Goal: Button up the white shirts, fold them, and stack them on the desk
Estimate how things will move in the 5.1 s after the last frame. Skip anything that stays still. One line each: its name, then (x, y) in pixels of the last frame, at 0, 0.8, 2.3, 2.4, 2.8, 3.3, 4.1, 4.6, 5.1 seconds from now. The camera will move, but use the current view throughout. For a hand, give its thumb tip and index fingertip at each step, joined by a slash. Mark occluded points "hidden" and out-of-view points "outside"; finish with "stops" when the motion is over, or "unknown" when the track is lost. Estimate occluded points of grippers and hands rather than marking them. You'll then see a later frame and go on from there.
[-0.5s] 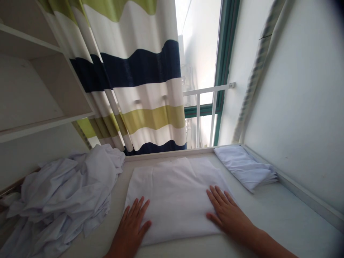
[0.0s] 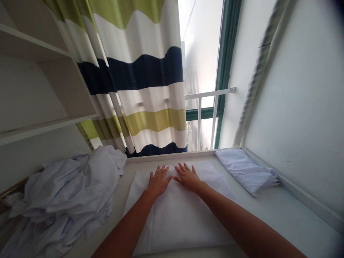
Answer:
white shirt: (177, 208) (179, 213) (178, 227) (176, 230) (182, 239) (193, 231) (203, 235) (192, 223) (201, 227)
left hand: (170, 177)/(167, 169) (156, 186)/(155, 177) unknown
right hand: (175, 177)/(177, 167) (197, 181)/(200, 172) outside outside outside (247, 243)/(239, 212) (253, 245)/(243, 230) (219, 254)/(219, 216) (194, 200)/(188, 181)

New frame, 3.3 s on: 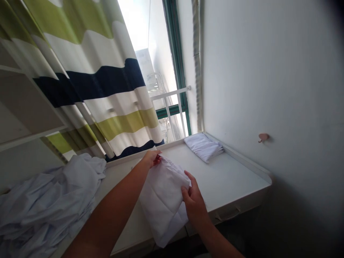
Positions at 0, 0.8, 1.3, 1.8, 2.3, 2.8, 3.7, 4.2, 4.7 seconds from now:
white shirt: (164, 199) (173, 199) (168, 197) (171, 196) (163, 190) (162, 194) (159, 213) (165, 220) (159, 189)
left hand: (161, 150)/(162, 153) (163, 171)/(163, 171) (156, 175)/(158, 169) (162, 184)/(164, 174) (157, 183)/(162, 172) (152, 190)/(158, 179) (127, 249)/(143, 214) (143, 243)/(154, 222) (137, 192)/(141, 196)
right hand: (183, 184)/(185, 171) (194, 189)/(191, 183) (179, 205)/(182, 183) (162, 176)/(158, 165) unknown

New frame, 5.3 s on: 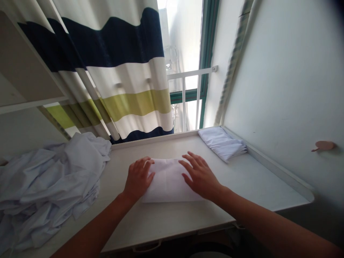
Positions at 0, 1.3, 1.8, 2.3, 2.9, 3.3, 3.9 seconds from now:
white shirt: (169, 181) (180, 211) (178, 228) (203, 197) (221, 139) (220, 141) (219, 146)
left hand: (153, 171)/(154, 163) (165, 241)/(168, 248) unknown
right hand: (183, 174)/(179, 161) (174, 195)/(175, 175) (184, 229)/(183, 199) (227, 190)/(219, 163) (222, 125)/(224, 120) (219, 127)/(224, 119) (213, 134)/(214, 129)

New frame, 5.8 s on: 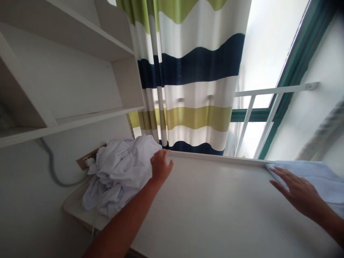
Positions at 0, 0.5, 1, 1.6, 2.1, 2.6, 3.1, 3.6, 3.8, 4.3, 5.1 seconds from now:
white shirt: (139, 163) (142, 175) (176, 237) outside outside outside outside outside outside outside hidden
left hand: (172, 161)/(171, 153) (165, 165)/(163, 171) outside outside outside (212, 249)/(213, 249) (226, 249)/(214, 257) (208, 254)/(203, 252) (178, 233)/(174, 234) outside outside

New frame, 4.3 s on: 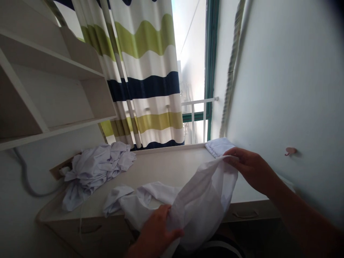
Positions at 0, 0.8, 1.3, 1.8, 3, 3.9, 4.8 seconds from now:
white shirt: (185, 203) (186, 204) (188, 185) (173, 174) (175, 188) (174, 186) (176, 189)
left hand: (177, 226)/(171, 207) (144, 190)/(137, 193) (97, 130)/(94, 134) (103, 81)/(95, 82) (152, 160)/(149, 163) (167, 152)/(167, 152) (173, 163)/(174, 161)
right hand: (223, 158)/(224, 161) (248, 144)/(249, 146) unknown

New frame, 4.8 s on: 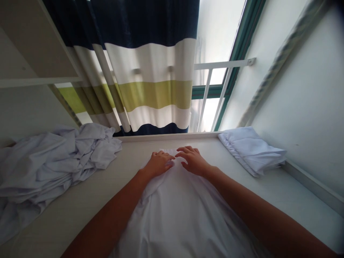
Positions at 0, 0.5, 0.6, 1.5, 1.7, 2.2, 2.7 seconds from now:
left hand: (172, 165)/(175, 160) (175, 159)/(172, 160) (175, 159)/(172, 160) (172, 159)/(170, 164) (172, 158)/(172, 163) (175, 162)/(174, 162) (173, 161)/(174, 163)
right hand: (182, 162)/(175, 157) (183, 160)/(178, 158) (181, 160)/(178, 159) (173, 164)/(172, 163) (173, 163)/(172, 162) (175, 161)/(174, 160) (175, 162)/(174, 160)

